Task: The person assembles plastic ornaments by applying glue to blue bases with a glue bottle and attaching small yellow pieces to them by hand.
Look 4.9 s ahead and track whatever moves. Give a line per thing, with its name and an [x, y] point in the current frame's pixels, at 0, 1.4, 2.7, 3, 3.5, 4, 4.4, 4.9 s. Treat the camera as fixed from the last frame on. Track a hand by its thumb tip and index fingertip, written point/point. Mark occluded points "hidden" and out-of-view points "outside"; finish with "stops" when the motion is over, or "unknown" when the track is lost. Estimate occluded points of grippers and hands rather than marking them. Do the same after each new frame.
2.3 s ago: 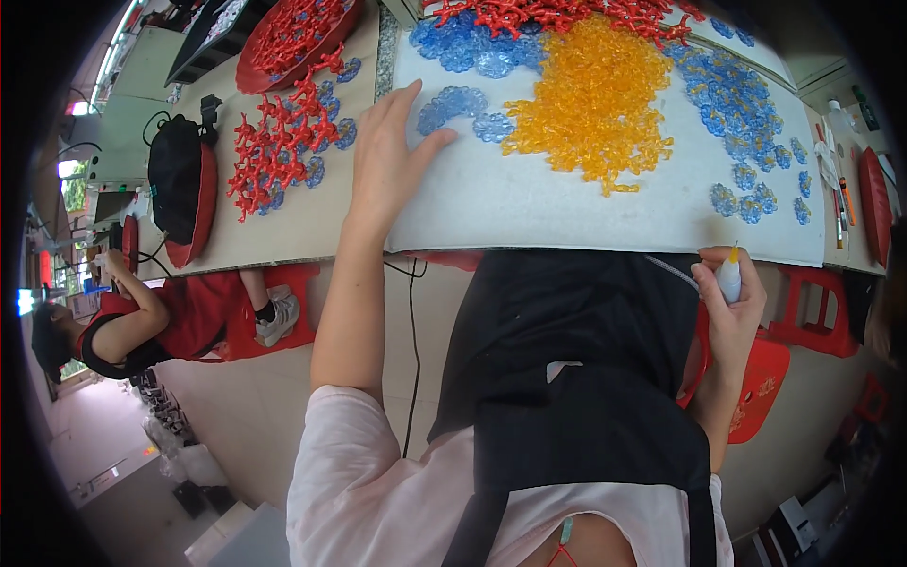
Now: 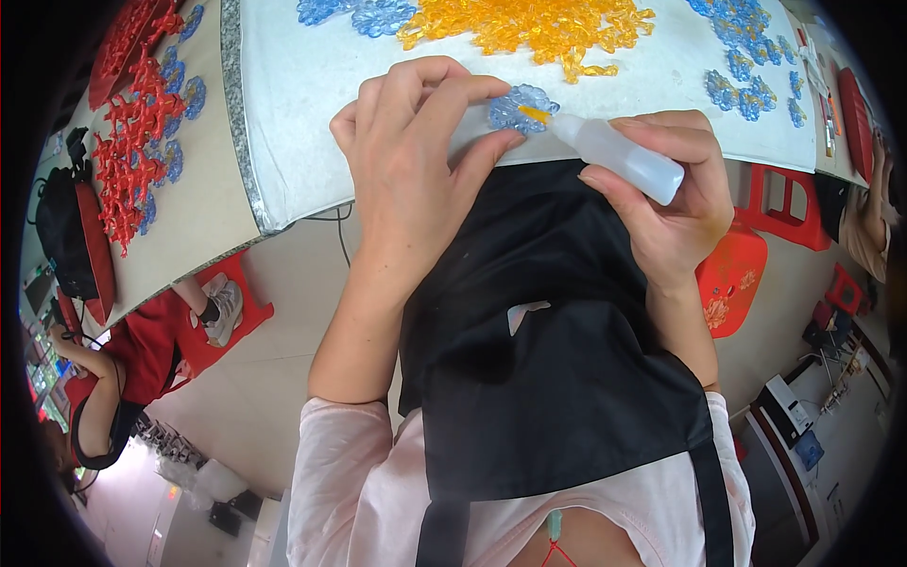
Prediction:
glue bottle with yellow nozzle: [618, 156] [672, 147] [625, 182] [601, 74] [566, 69] [552, 62] [551, 62] [538, 66]
small yellow plastic piece: hidden hidden [550, 189] [529, 97] [516, 100] [513, 99] [513, 99] hidden
left hand: [506, 141]/[494, 95] [416, 19]/[421, 7] [532, 194]/[535, 172] [500, 139]/[485, 92] [502, 134]/[493, 94] stops
right hand: [573, 174]/[625, 129] [637, 163]/[662, 110] [564, 185]/[572, 162] [546, 98]/[563, 81] [530, 91]/[543, 78] [525, 90]/[537, 65] [523, 90]/[528, 60] [521, 86]/[529, 54]

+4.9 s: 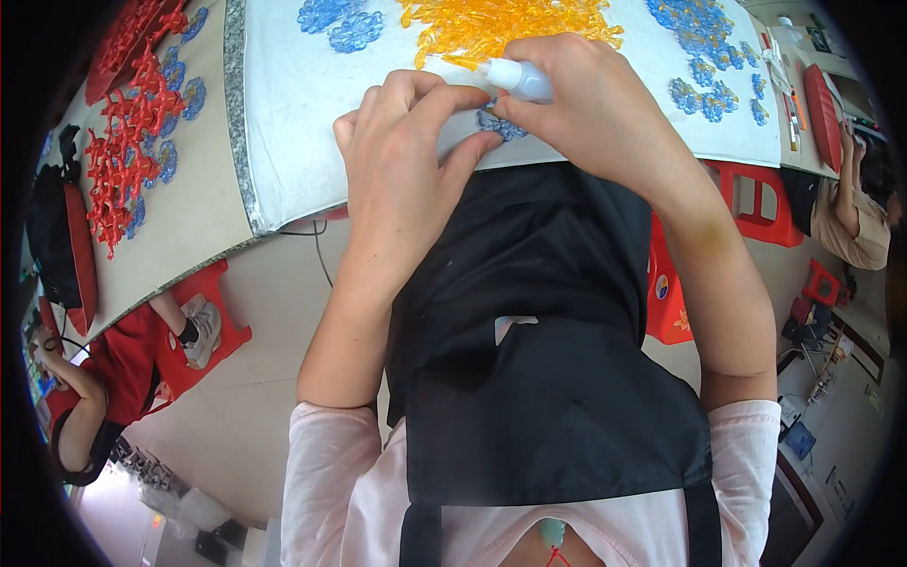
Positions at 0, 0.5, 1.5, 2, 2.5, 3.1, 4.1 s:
glue bottle with yellow nozzle: [517, 79] [514, 75] [496, 68] [537, 81] [523, 81] [495, 96] [731, 221]
blue flower-shaped plastic base: [502, 119] [502, 116] [496, 113] [498, 119] [501, 119] [470, 124] hidden
left hand: [484, 139]/[474, 104] [486, 135]/[473, 101] [482, 131]/[467, 99] [481, 142]/[470, 105] [485, 137]/[474, 103] [462, 137]/[456, 102] [703, 130]/[719, 102]
right hand: [502, 98]/[509, 69] [500, 94]/[509, 65] [493, 92]/[500, 55] [506, 98]/[517, 65] [499, 99]/[509, 73] [499, 112]/[511, 85] [716, 199]/[721, 193]

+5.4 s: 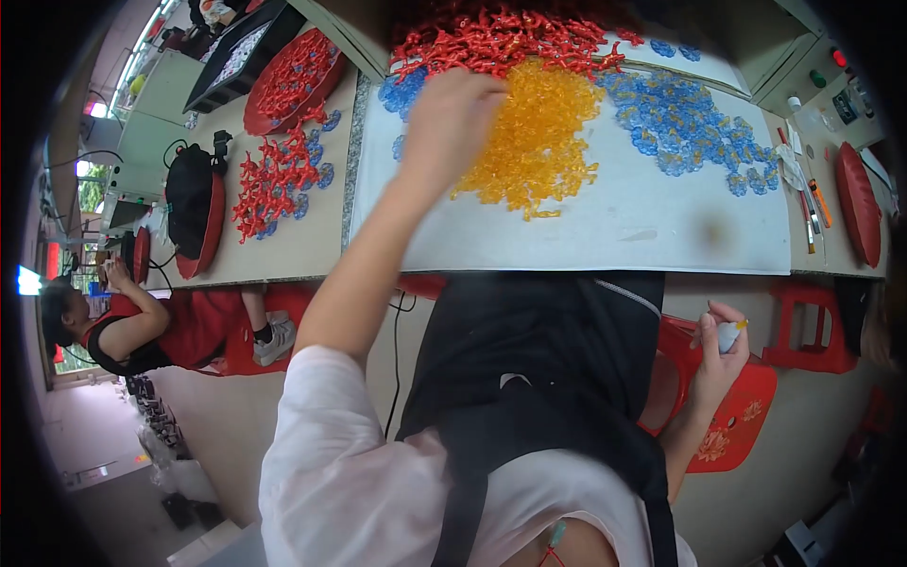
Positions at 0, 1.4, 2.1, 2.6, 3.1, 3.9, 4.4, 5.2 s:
glue bottle with yellow nozzle: [727, 336] [587, 266] [553, 261] [551, 261] [556, 259] [563, 255] [565, 261] [548, 315]
small yellow plastic piece: hidden hidden hidden hidden hidden hidden [447, 183] [502, 332]
left hand: [509, 110]/[505, 96] [486, 259]/[484, 229] [490, 259]/[483, 229] [490, 259]/[483, 229] [491, 258]/[485, 228] [485, 241]/[473, 212] [438, 191]/[433, 184] [487, 336]/[484, 334]
right hand: [705, 314]/[711, 304] [569, 284]/[586, 248] [532, 276]/[556, 247] [530, 274]/[553, 249] unknown

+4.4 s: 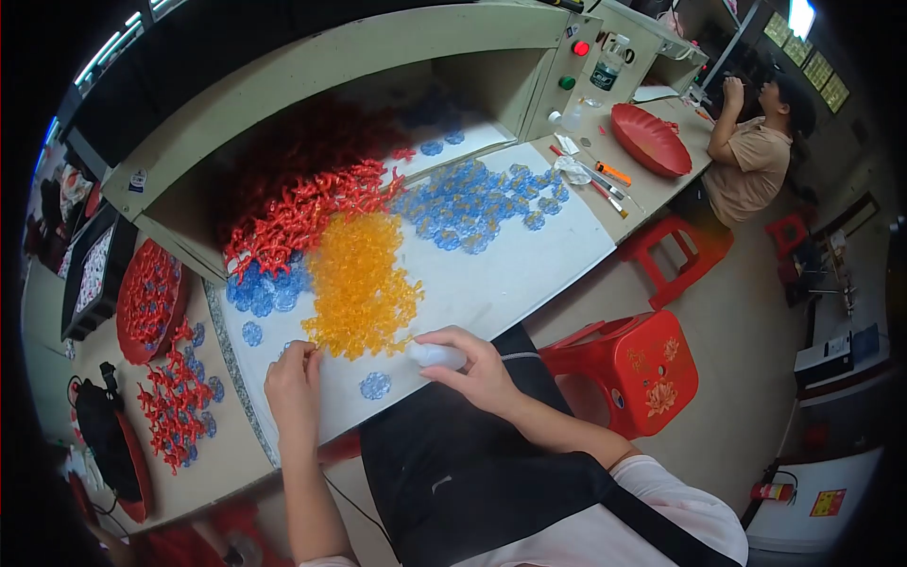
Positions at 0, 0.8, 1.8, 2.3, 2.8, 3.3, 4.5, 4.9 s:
glue bottle with yellow nozzle: [438, 356] [450, 402] [393, 342] [387, 343] [386, 344] [378, 345] [370, 343] [384, 316]
small yellow plastic piece: [317, 344] [426, 435] [379, 367] [379, 367] [375, 363] hidden hidden [381, 360]
left hand: [314, 354]/[307, 350] [417, 445]/[413, 444] [378, 385]/[362, 370] [379, 385]/[364, 371] [379, 381]/[363, 367] stops
right hand: [426, 372]/[422, 342] [431, 433]/[432, 428] [379, 358]/[388, 347] [381, 361]/[386, 348] [381, 359]/[383, 346] [382, 356]/[383, 344] [378, 356]/[379, 343] [376, 349]/[380, 331]

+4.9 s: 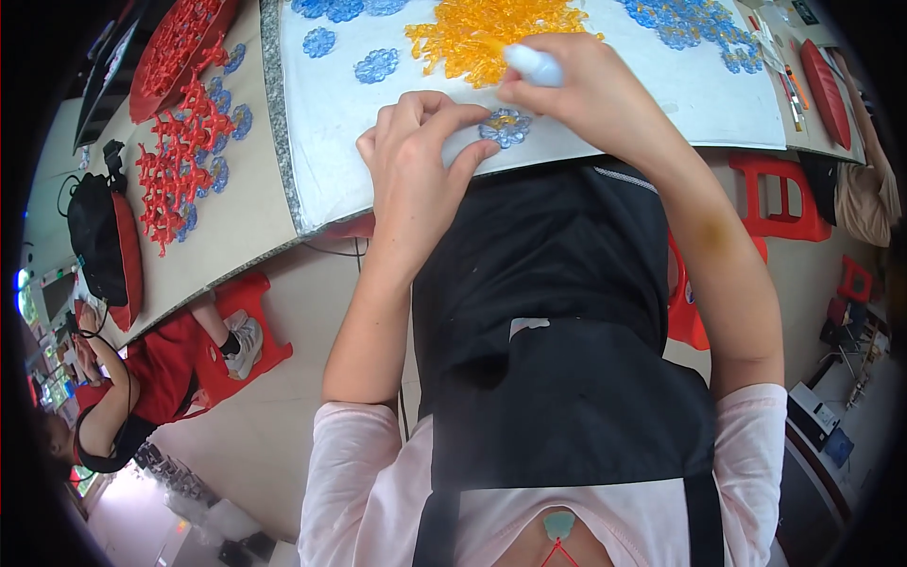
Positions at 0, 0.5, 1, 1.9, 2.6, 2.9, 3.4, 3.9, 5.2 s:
glue bottle with yellow nozzle: [534, 65] [516, 103] [508, 99] [467, 98] [755, 218] [719, 193] [686, 194] [678, 199] [613, 121]
blue flower-shaped plastic base: [505, 128] [501, 134] [500, 133] [476, 134] hidden hidden hidden hidden hidden
blue flower-shaped plastic base: [376, 65] [376, 65] [376, 65] [376, 65] [376, 65] [376, 65] [391, 82] [406, 94] [495, 130]
left hand: [484, 149]/[477, 119] [487, 153]/[480, 122] [487, 150]/[479, 120] [471, 148]/[462, 120] [727, 100]/[731, 68] [407, 61]/[378, 32] [369, 95]/[356, 80] [429, 105]/[398, 76] [482, 157]/[475, 118]
right hand: [507, 103]/[516, 85] [504, 119]/[510, 101] [499, 117]/[503, 102] [481, 115]/[490, 94] [720, 195]/[724, 184] [682, 179]/[687, 167] [643, 189]/[647, 172] [635, 193]/[638, 177] [594, 142]/[614, 102]

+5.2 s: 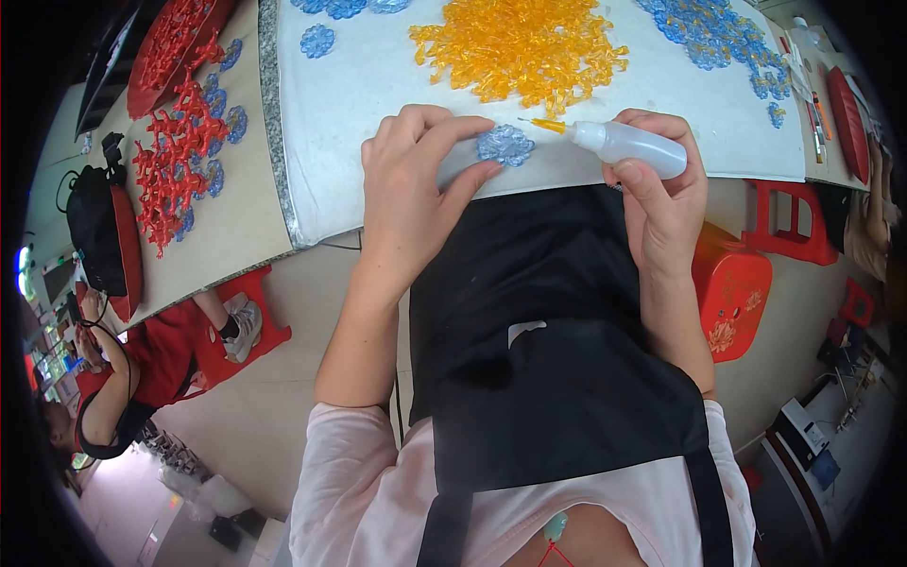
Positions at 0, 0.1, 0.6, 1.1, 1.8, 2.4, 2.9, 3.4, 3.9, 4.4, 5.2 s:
glue bottle with yellow nozzle: [632, 147] [628, 147] [689, 181] [720, 188] [698, 200] [681, 187] [672, 184] [670, 186] [641, 189] [663, 190] [679, 189]
blue flower-shaped plastic base: [505, 145] [504, 143] [601, 77] outside hidden hidden hidden hidden hidden hidden hidden
blue flower-shaped plastic base: [317, 41] [317, 41] [317, 41] [386, 70] [489, 131] [500, 143] [514, 142] [519, 144] [524, 144] [589, 173] [597, 172]
left hand: [489, 170]/[483, 130] [489, 166]/[483, 130] [584, 64]/[580, 37] outside [499, 141]/[467, 110] [495, 176]/[474, 121] [504, 161]/[496, 131] [451, 152]/[446, 118] [509, 157]/[499, 124] [579, 183]/[569, 142] [582, 202]/[587, 143]
right hand: [609, 169]/[635, 126] [609, 167]/[634, 127] [676, 195]/[695, 166] [719, 202]/[726, 174] [694, 218]/[706, 183] [681, 208]/[687, 166] [673, 206]/[678, 165] [670, 209]/[677, 167] [610, 197]/[636, 165] [604, 179]/[601, 156] [622, 180]/[626, 158]

